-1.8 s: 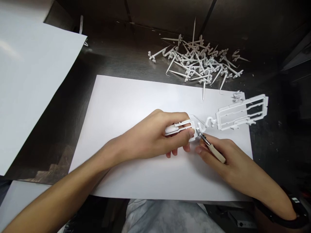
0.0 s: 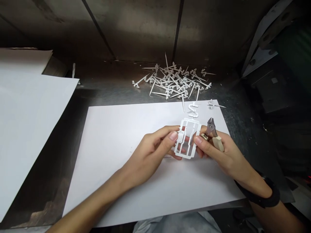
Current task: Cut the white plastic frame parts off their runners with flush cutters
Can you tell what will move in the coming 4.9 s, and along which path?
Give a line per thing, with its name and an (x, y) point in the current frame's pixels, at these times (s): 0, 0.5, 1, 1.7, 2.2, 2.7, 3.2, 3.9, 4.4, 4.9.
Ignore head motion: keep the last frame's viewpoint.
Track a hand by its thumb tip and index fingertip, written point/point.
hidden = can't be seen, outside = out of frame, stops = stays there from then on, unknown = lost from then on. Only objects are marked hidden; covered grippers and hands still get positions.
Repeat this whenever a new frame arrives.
flush cutters with beige handles: (213, 135) (211, 132) (211, 130) (209, 130) (201, 138) (196, 144) (196, 143) (196, 149) (193, 150) (192, 148)
white plastic frame part: (187, 138) (185, 139) (183, 140) (183, 142) (180, 136) (173, 142) (167, 135) (167, 140) stops
white S-shaped plastic runner: (193, 110) (187, 109) (188, 113) (186, 115) (183, 109) (186, 118) (186, 122) (190, 129) (188, 131) (188, 130)
left hand: (181, 135)/(191, 132) (184, 138)/(188, 131) (182, 137)/(187, 132) (180, 137)/(185, 127) (180, 137)/(174, 125) (173, 137)/(177, 128) (178, 137)/(174, 130) (181, 143)/(177, 141) (177, 143)/(173, 145) (178, 143)/(174, 144)
right hand: (194, 138)/(199, 153) (195, 135)/(199, 147) (194, 135)/(195, 142) (193, 135)/(194, 143) (185, 146)/(187, 148) (186, 148)/(190, 153) (192, 147)/(193, 150) (187, 153)/(199, 163) (188, 153)/(198, 159) (188, 151)/(197, 158)

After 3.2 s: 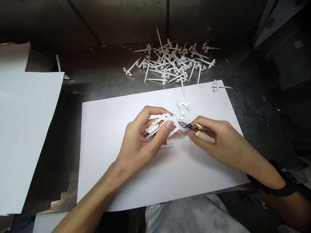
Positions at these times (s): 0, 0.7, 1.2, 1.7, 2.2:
flush cutters with beige handles: (197, 131) (197, 136) (195, 138) (193, 136) (194, 130)
white plastic frame part: (163, 125) (163, 130) (162, 131) (162, 131) (156, 120)
white S-shaped plastic runner: (183, 109) (188, 115) (186, 118) (186, 118) (185, 94)
left hand: (175, 126)/(170, 118) (179, 132)/(175, 131) (175, 132)/(171, 135) (176, 132)/(172, 134) (171, 121)/(169, 118)
right hand: (193, 135)/(195, 138) (188, 142)/(200, 151) (189, 141)/(200, 147) (189, 139)/(199, 146) (192, 132)/(204, 137)

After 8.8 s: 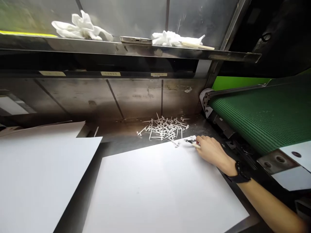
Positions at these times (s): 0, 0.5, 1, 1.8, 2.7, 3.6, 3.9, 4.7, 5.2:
flush cutters with beige handles: (194, 143) (190, 156) (186, 171) stops
large bunch of white plastic runners: (165, 128) (165, 128) (165, 128) (161, 127) (158, 128) (161, 127) (162, 128) (162, 132) (164, 133)

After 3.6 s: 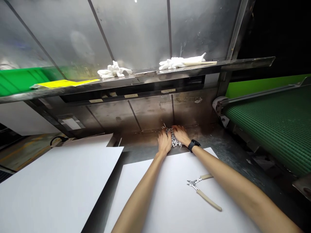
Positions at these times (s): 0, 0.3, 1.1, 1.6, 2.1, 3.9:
left hand: (172, 131)/(167, 128) (170, 128)/(164, 126) (166, 130)/(162, 128) (173, 133)/(170, 129) (171, 145)/(168, 134) (167, 142)/(165, 134)
right hand: (170, 130)/(172, 128) (169, 130)/(171, 128) (174, 132)/(175, 130) (181, 143)/(181, 134) (178, 142)/(177, 133) (188, 140)/(186, 132)

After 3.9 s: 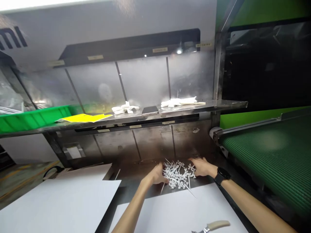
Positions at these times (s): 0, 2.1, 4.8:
right hand: (192, 173)/(189, 163) (178, 169)/(176, 162) unknown

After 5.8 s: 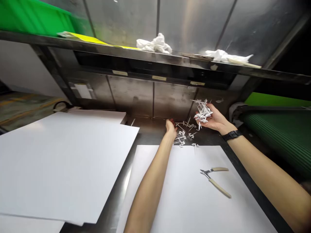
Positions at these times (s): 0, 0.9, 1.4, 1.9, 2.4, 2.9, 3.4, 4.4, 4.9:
small bunch of white plastic runners: (185, 133) (185, 133) (185, 133) (185, 133) (181, 131) (181, 131) (179, 131) (176, 127) (176, 127)

